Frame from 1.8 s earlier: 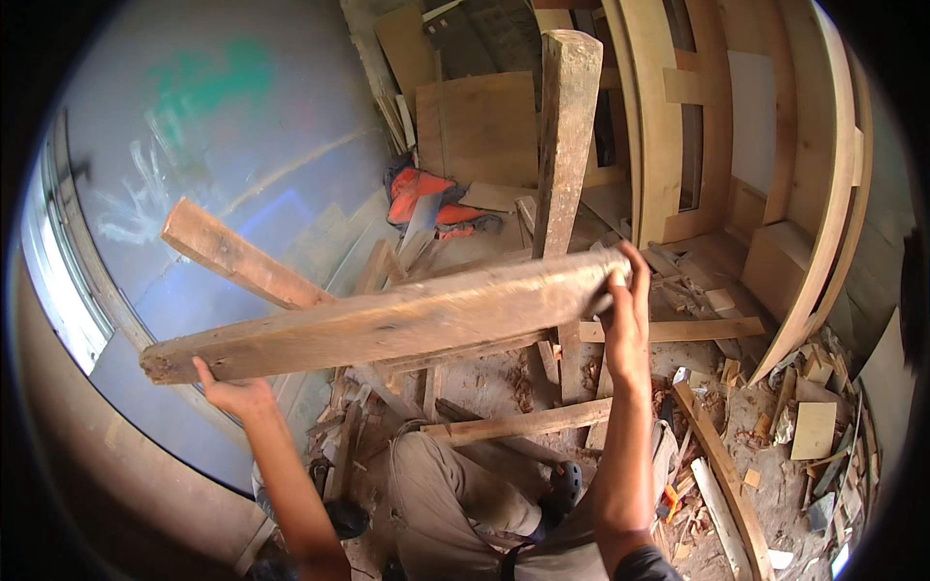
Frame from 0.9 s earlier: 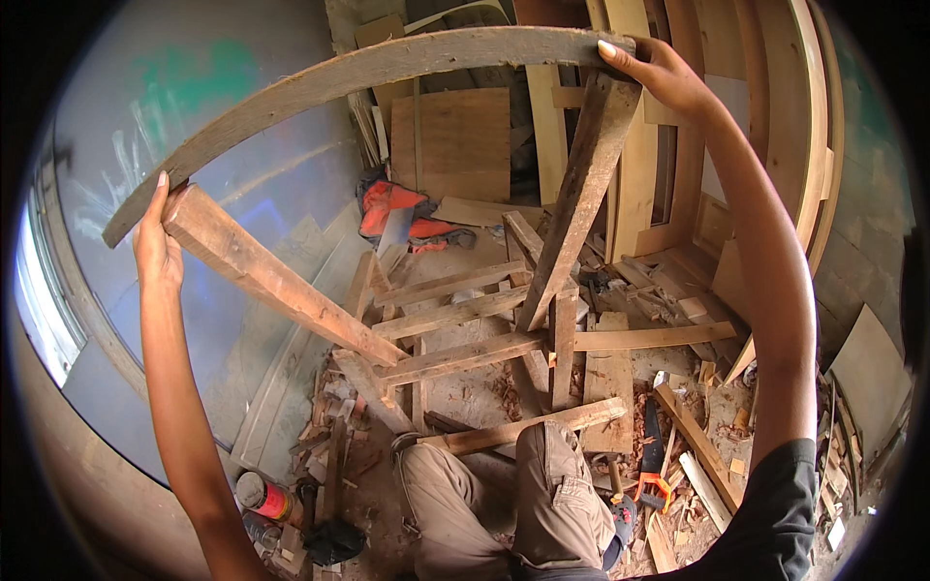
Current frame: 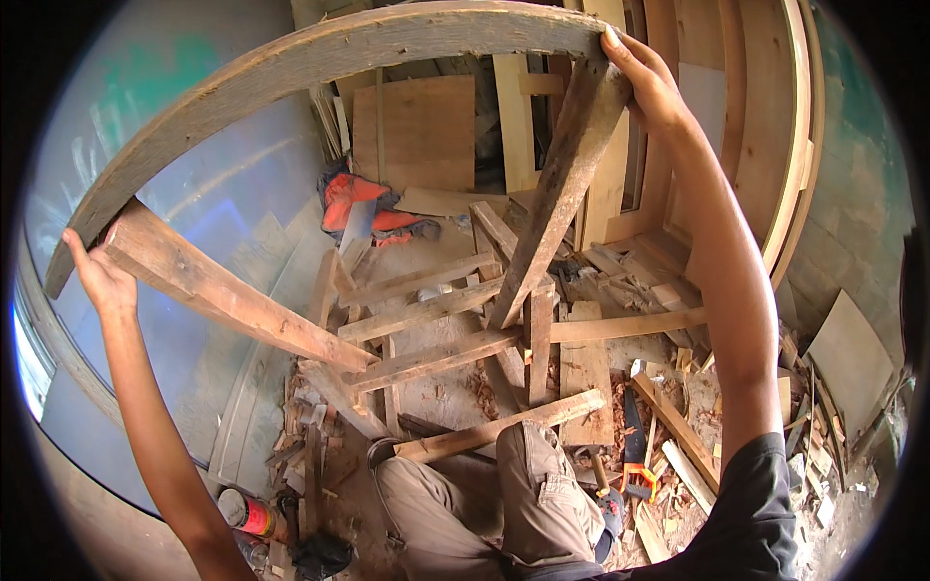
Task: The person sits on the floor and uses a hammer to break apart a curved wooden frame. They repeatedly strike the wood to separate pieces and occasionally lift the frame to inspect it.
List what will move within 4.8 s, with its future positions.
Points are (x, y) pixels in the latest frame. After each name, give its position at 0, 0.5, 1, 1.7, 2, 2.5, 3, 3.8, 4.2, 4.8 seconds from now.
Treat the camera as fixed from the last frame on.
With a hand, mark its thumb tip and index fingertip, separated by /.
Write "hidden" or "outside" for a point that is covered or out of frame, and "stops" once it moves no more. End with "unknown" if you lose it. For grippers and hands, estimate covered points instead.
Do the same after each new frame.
long weathered wooden plank: (298, 61) (275, 90) (261, 104) (258, 109) (257, 126) (261, 94) (310, 61) (314, 62) (304, 68) (305, 66)
left hand: (66, 233)/(97, 208) (75, 229)/(116, 198) (82, 214)/(123, 186) (74, 262)/(115, 205) (78, 267)/(114, 211) (77, 239)/(126, 193) (82, 248)/(110, 209) (80, 250)/(113, 202) (86, 242)/(111, 207) (89, 239)/(114, 211)
right hand: (610, 34)/(588, 33) (623, 57)/(610, 42) (638, 59)/(615, 45) (682, 69)/(656, 54) (693, 86)/(669, 66) (665, 50)/(642, 44) (642, 25)/(608, 17) (640, 44)/(597, 38) (648, 45)/(603, 39) (642, 11)/(599, 14)

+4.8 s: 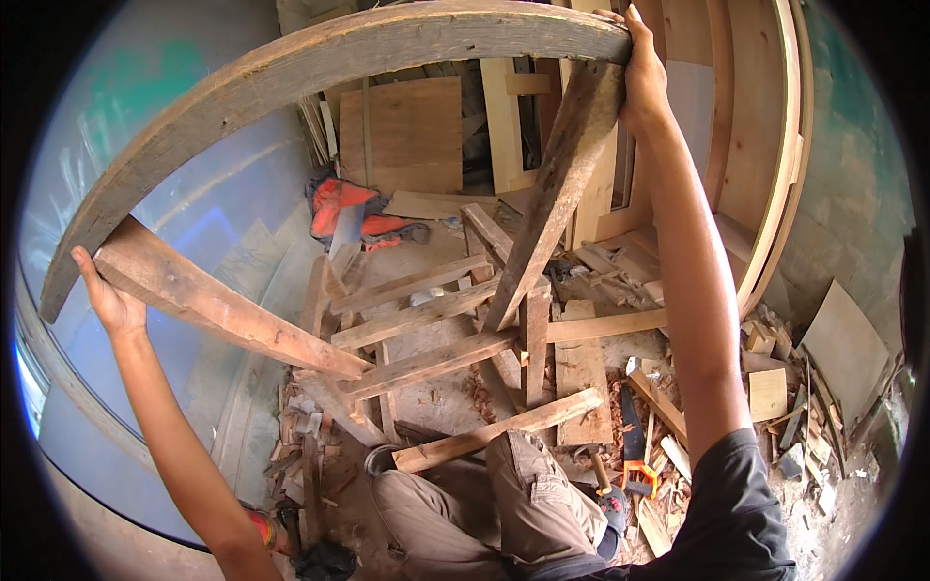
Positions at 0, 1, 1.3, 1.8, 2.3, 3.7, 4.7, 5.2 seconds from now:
long weathered wooden plank: (298, 65) (274, 78) (277, 75) (271, 84) (272, 83) (259, 90) (164, 40) (518, 292)
left hand: (76, 251)/(102, 221) (74, 236)/(111, 208) (71, 248)/(106, 212) (71, 257)/(104, 222) (70, 219)/(101, 202) (105, 243)/(77, 218) unknown
right hand: (639, 10)/(594, 14) (634, 11)/(600, 14) (635, 19)/(604, 16) (628, 21)/(594, 20) (632, 22)/(599, 19) (649, 33)/(621, 24) unknown

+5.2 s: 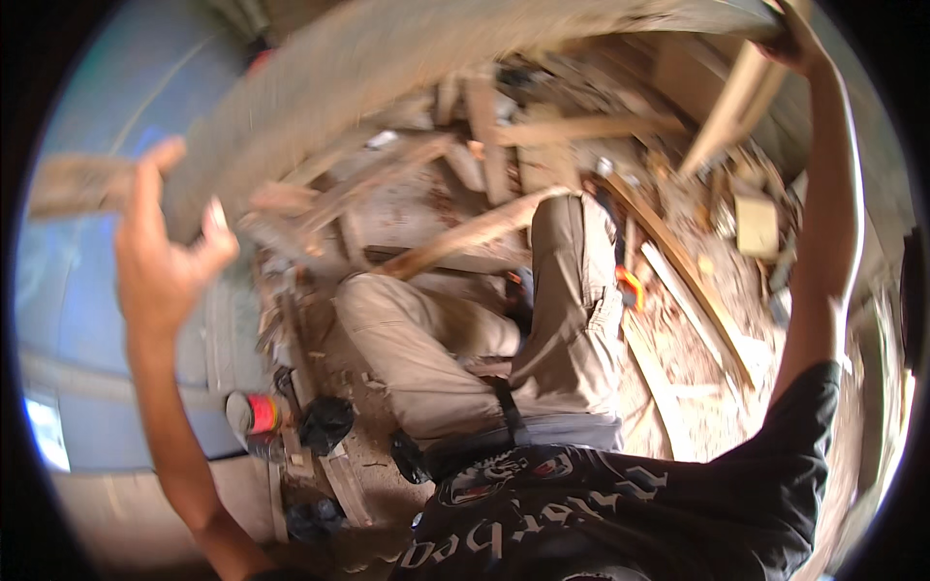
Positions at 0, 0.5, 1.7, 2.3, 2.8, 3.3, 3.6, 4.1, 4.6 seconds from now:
long weathered wooden plank: (414, 44) (604, 208) (572, 195) (490, 209) (461, 237) (449, 234) (446, 236) (446, 236) (448, 223)
hand saw with orange handle: (622, 264) (622, 264) (687, 237) (487, 285) (446, 317) (434, 309) (430, 312) (434, 311) (445, 308)
left hand: (194, 221)/(169, 158) (494, 271)/(487, 259) (517, 268)/(515, 268) (430, 265)/(431, 262) (407, 294)/(411, 291) (405, 291)/(407, 281) (402, 294)/(404, 283) (401, 289)/(404, 283) (402, 277)/(403, 273)
right hand: outside (727, 162)/(725, 155) (739, 304)/(731, 296) (554, 417)/(568, 376) (521, 412)/(526, 376) (519, 400)/(527, 382) (524, 394)/(531, 385) (531, 391)/(531, 378) (536, 393)/(534, 385)

